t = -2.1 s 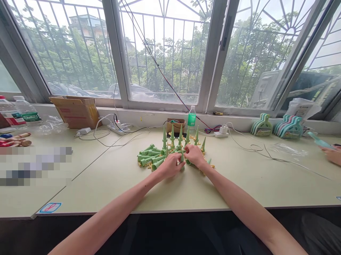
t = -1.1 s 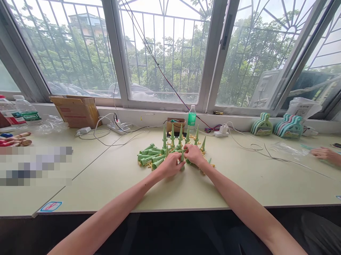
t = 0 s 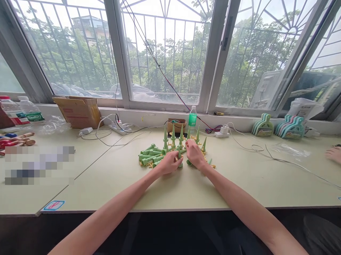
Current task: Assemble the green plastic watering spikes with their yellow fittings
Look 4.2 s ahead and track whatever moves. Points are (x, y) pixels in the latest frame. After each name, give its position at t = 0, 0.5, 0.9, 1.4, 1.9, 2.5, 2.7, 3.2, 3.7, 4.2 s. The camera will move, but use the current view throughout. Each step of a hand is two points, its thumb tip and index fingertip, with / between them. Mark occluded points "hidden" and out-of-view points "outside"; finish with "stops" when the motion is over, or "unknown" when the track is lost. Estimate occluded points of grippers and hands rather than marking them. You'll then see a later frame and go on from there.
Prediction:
green plastic watering spike: (180, 158) (178, 157) (177, 155) (172, 147) (172, 146) (172, 146) (172, 146) (173, 146) (175, 149) (176, 151)
small yellow fitting: (186, 142) (184, 142) (182, 143) (180, 145) (178, 146) (178, 146) (178, 146) (179, 147) hidden hidden
left hand: (183, 158)/(181, 161) (182, 158)/(180, 161) (181, 156)/(179, 158) (179, 149)/(177, 148) (178, 148)/(176, 148) (178, 148)/(176, 149) (178, 148)/(176, 149) (178, 149)/(177, 149) (179, 152)/(179, 152) (179, 154)/(178, 154)
right hand: (188, 147)/(185, 147) (185, 146)/(182, 146) (184, 147)/(181, 147) (183, 145)/(179, 147) (180, 147)/(177, 149) (180, 148)/(178, 150) (179, 148)/(179, 149) (181, 147)/(179, 149) stops

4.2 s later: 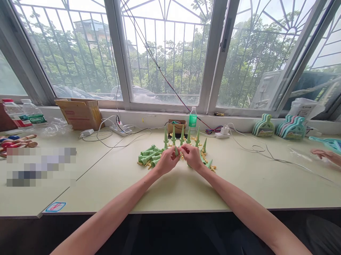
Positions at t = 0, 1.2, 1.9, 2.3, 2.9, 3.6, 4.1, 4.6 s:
left hand: (180, 155)/(179, 155) (179, 155)/(178, 155) (178, 152)/(179, 149) (177, 146)/(176, 146) (179, 148)/(179, 146) (182, 152)/(179, 145) stops

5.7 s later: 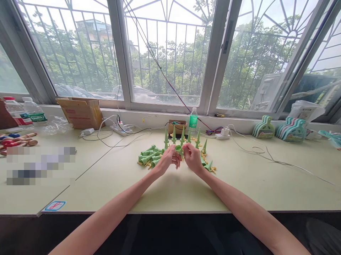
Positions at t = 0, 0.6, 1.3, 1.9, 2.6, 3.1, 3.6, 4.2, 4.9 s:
left hand: (177, 145)/(178, 150) (180, 147)/(182, 149) (181, 148)/(181, 148) (182, 151)/(181, 147) (184, 155)/(181, 147) (185, 157)/(181, 147) (184, 157)/(182, 147) (184, 158)/(179, 143) (183, 158)/(179, 143)

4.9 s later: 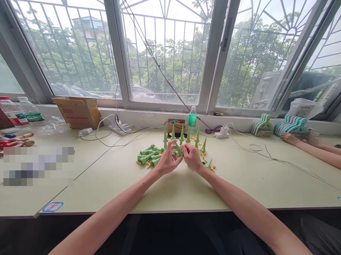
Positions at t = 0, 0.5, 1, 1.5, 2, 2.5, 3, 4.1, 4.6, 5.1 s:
left hand: (183, 158)/(178, 142) (182, 157)/(178, 142) (181, 157)/(179, 142) (182, 156)/(178, 141) (182, 153)/(176, 142) (183, 152)/(179, 147) (180, 150)/(178, 151) (178, 149)/(175, 154) stops
right hand: (182, 146)/(183, 153) (181, 147)/(183, 155) (181, 147)/(184, 155) (181, 146)/(184, 154) (182, 145)/(182, 150) (181, 147)/(183, 152) (180, 148)/(182, 153) (177, 151)/(181, 155) stops

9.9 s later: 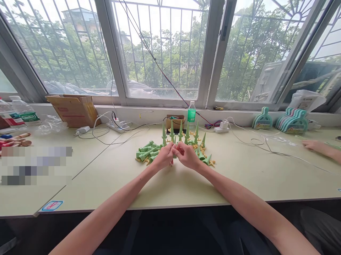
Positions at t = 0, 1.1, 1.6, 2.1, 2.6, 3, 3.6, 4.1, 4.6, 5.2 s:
green plastic watering spike: (174, 152) (174, 152) (173, 151) (173, 150) (173, 147) (173, 144) stops
left hand: (175, 150)/(174, 153) (175, 150)/(174, 153) (176, 147)/(173, 152) (175, 146)/(172, 154) (177, 144)/(174, 150) (178, 144)/(176, 147) stops

